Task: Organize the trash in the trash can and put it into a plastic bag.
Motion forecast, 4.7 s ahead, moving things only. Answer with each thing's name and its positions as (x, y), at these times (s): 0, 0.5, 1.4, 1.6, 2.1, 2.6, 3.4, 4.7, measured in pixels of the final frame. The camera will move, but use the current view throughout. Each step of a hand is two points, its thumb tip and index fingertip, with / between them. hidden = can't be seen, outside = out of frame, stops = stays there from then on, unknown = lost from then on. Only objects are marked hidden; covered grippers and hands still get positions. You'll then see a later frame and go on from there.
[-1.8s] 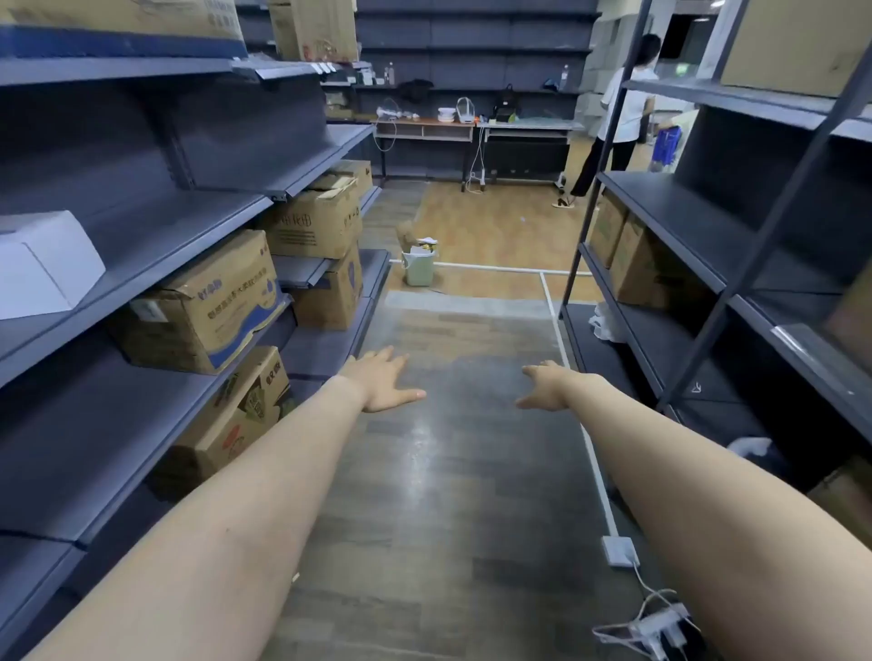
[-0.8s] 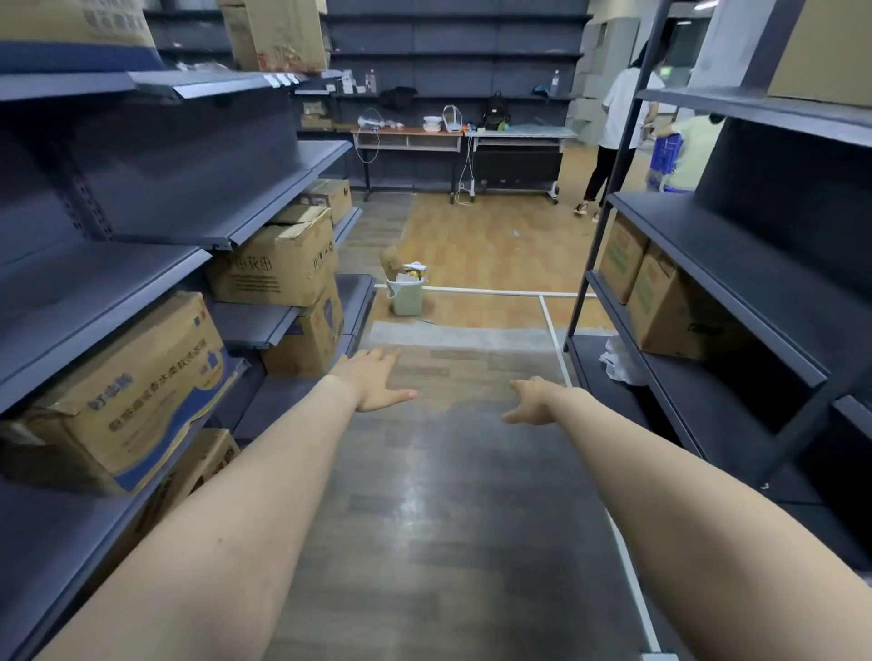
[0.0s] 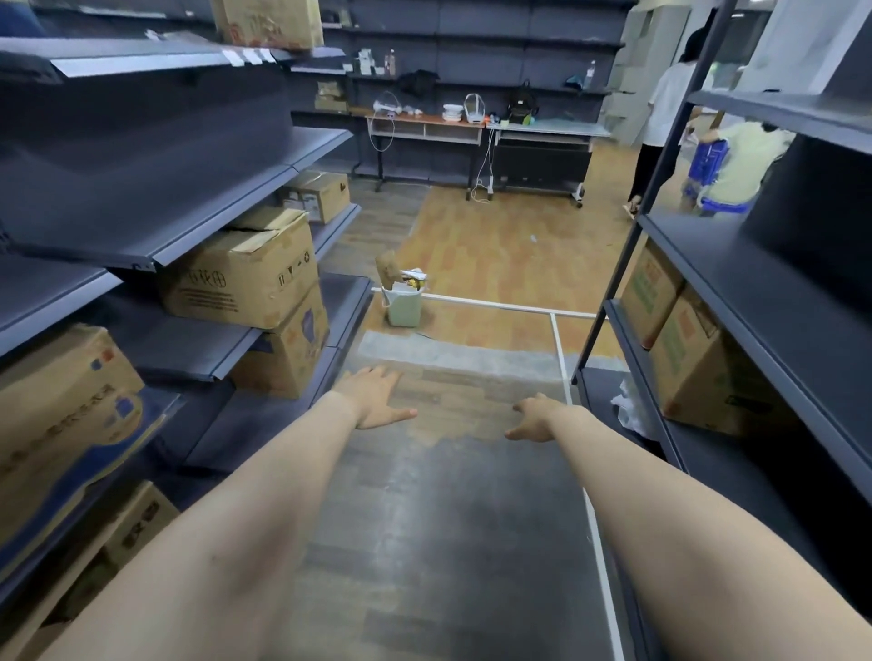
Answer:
left hand: (417, 409)/(402, 365) (421, 344)/(405, 312) (428, 262)/(414, 246) (438, 254)/(424, 239) (430, 235)/(417, 225) (412, 213)/(402, 204) (423, 198)/(411, 195) (424, 195)/(405, 199)
right hand: (503, 433)/(514, 402) (490, 376)/(499, 357) (479, 283)/(483, 273) (487, 268)/(490, 260) (475, 247)/(476, 240) (457, 224)/(461, 219) (459, 199)/(459, 196) (429, 186)/(420, 187)

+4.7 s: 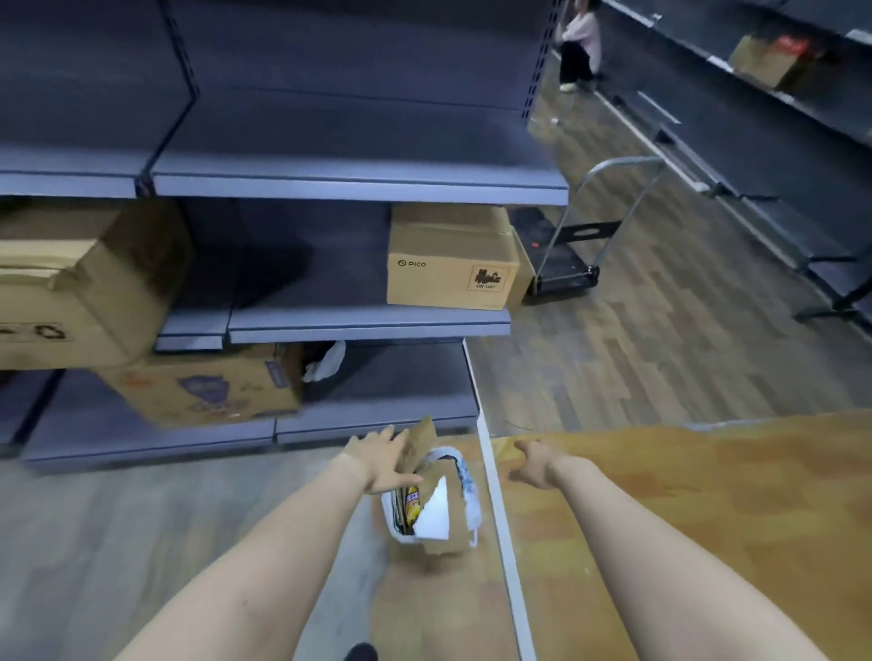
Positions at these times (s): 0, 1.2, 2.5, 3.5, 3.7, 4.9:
narrow cardboard strip: (417, 444) (417, 444) (416, 478) (407, 537) (408, 542) hidden
wide brown cardboard piece: (447, 502) (447, 502) (433, 490) (431, 489) (428, 488) (439, 503)
white foam piece: (433, 512) (433, 512) (430, 514) (427, 514) (429, 512) (450, 484)
left hand: (423, 477)/(404, 426) (410, 493)/(401, 465) (403, 491)/(402, 482) (400, 494)/(402, 474) (412, 496)/(413, 480) (425, 535)/(415, 511)
right hand: (506, 471)/(519, 438) (436, 502)/(450, 480) (424, 540)/(428, 499) (422, 542)/(427, 493) (421, 535)/(427, 493) (452, 493)/(450, 477)

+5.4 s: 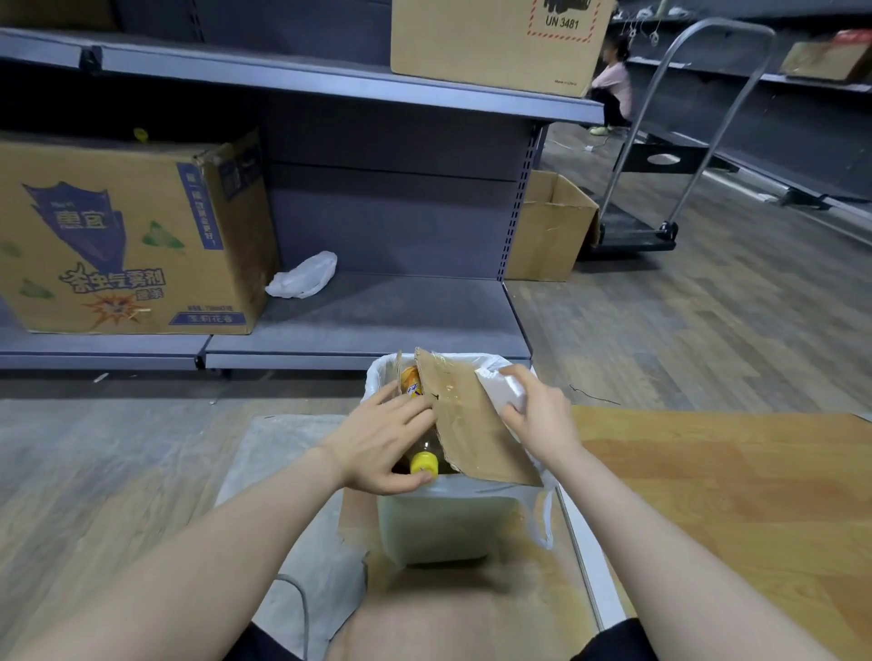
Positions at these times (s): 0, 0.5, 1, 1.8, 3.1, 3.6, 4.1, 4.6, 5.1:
wide brown cardboard piece: (473, 425) (467, 410) (463, 407) (432, 355) (439, 343) (465, 341) (439, 392) (454, 424) (465, 436)
white foam piece: (499, 386) (493, 382) (514, 375) (474, 407) hidden hidden (481, 412) stops
left hand: (431, 473)/(429, 426) (445, 438)/(463, 438) (434, 409)/(446, 420) (387, 349)/(412, 343) (411, 314)/(418, 324) (436, 302)/(426, 334) (432, 397)/(449, 345) (441, 412)/(473, 410) (434, 495)/(450, 428)
right hand: (512, 404)/(500, 373) (509, 396)/(492, 361) (525, 389)/(510, 352) (459, 451)/(470, 403) (477, 372)/(452, 339) (477, 357)/(486, 339) (441, 412)/(443, 390) (470, 412)/(470, 421) (471, 406)/(469, 381)

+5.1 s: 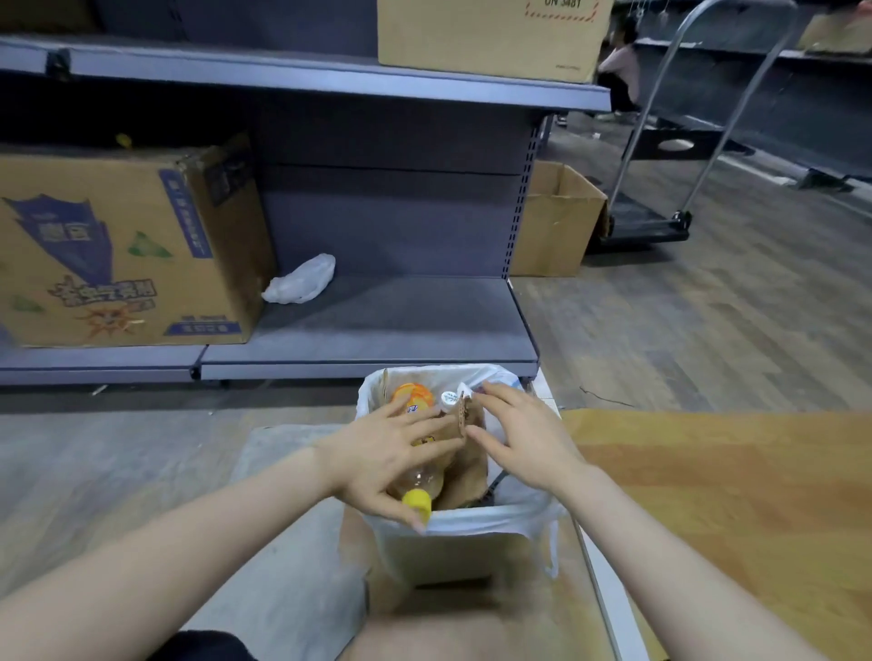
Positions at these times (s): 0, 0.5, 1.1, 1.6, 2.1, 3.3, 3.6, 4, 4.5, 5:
white plastic bag with blue print: (497, 515) (497, 515) (497, 515) (497, 515) (497, 515) (515, 463) (517, 472) (518, 476) (516, 472) (492, 478)
wide brown cardboard piece: (465, 457) (470, 430) (463, 447) stops
yellow-capped drink bottle: (416, 450) (438, 435) (433, 456) (410, 442) (408, 439) (413, 434) stops
left hand: (429, 527)/(448, 447) (452, 491)/(464, 430) (480, 521)/(484, 420) (445, 502)/(456, 489) (445, 490)/(447, 492) (457, 515)/(503, 494) (452, 516)/(495, 512) (448, 514)/(498, 521) (450, 514)/(498, 520) (454, 535)/(502, 528)
right hand: (469, 426)/(468, 394) (481, 437)/(462, 405) (511, 520)/(509, 415) (525, 510)/(492, 481) (552, 450)/(521, 443) (509, 368)/(502, 392) (511, 377)/(518, 385) (524, 377)/(537, 378) (522, 353)/(530, 363) (471, 356)/(479, 361)

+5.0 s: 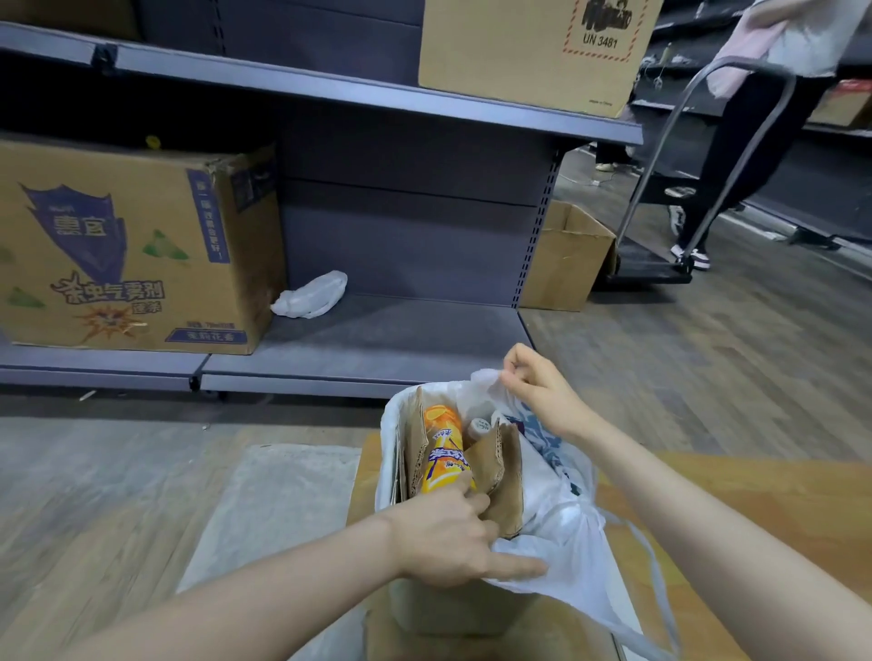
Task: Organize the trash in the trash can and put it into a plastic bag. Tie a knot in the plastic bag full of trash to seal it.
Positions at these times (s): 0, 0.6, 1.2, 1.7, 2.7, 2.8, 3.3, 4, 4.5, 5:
white plastic bag with blue print: (542, 504) (528, 499) (514, 513) (519, 520) (476, 454) (474, 459) (457, 499) (524, 494) (528, 461) (524, 437)
yellow-capped drink bottle: (443, 458) (450, 481) stops
left hand: (480, 572)/(534, 566) (409, 382)/(403, 386) (412, 378)/(405, 380) (416, 400)/(416, 399) (426, 596)/(420, 519) (407, 580)/(405, 541) (424, 476)/(406, 473) (421, 323)/(387, 336) (408, 279)/(381, 305) (471, 311)/(472, 323)
right hand: (502, 375)/(512, 381) (549, 389)/(507, 393) (528, 399)/(500, 376) (538, 397)/(494, 377) (472, 624)/(481, 547) (491, 576)/(496, 555) (502, 521)/(512, 501) (618, 582)/(676, 574) (664, 301)/(725, 333) (581, 326)/(570, 320)

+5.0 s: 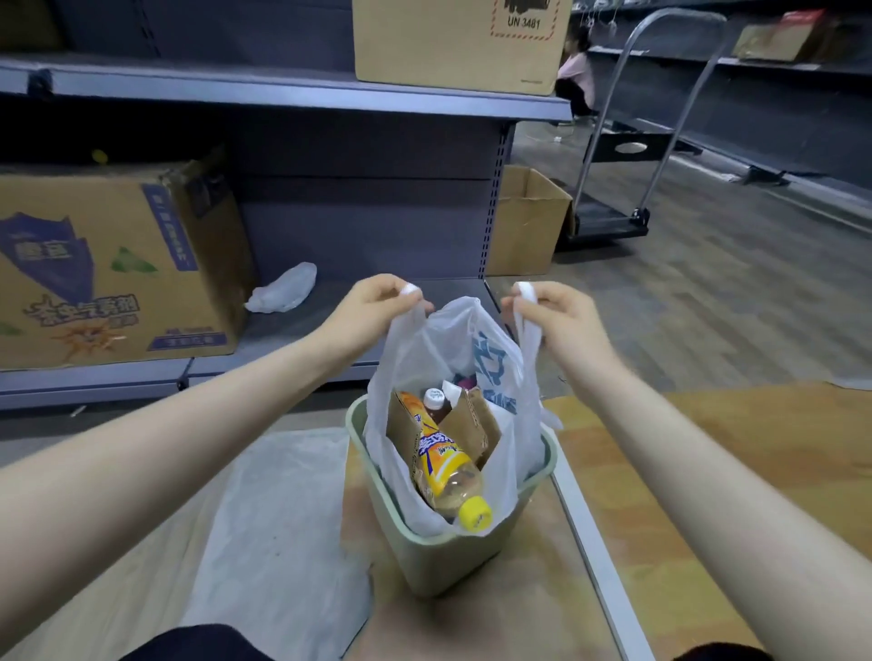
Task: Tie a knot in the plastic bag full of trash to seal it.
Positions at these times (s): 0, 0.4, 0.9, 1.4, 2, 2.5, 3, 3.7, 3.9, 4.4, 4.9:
white plastic bag with blue print: (456, 402) (467, 450) (455, 477) (466, 467) (455, 485) (446, 492) (446, 477) (451, 487) (453, 491) stops
left hand: (420, 299)/(422, 310) (438, 374)/(474, 334) (452, 388)/(458, 358) (448, 439)/(436, 426) (482, 488)/(448, 421) (450, 453)/(446, 445) (418, 394)/(418, 440) (466, 414)/(466, 425) (478, 422)/(471, 406) (469, 441)/(477, 391) (446, 445)/(397, 355)
right hand: (512, 303)/(503, 299) (488, 345)/(474, 294) (470, 344)/(472, 331) (508, 418)/(515, 404) (484, 407)/(463, 405) (456, 429)/(448, 460) (451, 429)/(441, 445) (456, 421)/(457, 443) (437, 416)/(458, 455) (453, 419)/(474, 399) (459, 416)/(455, 440)

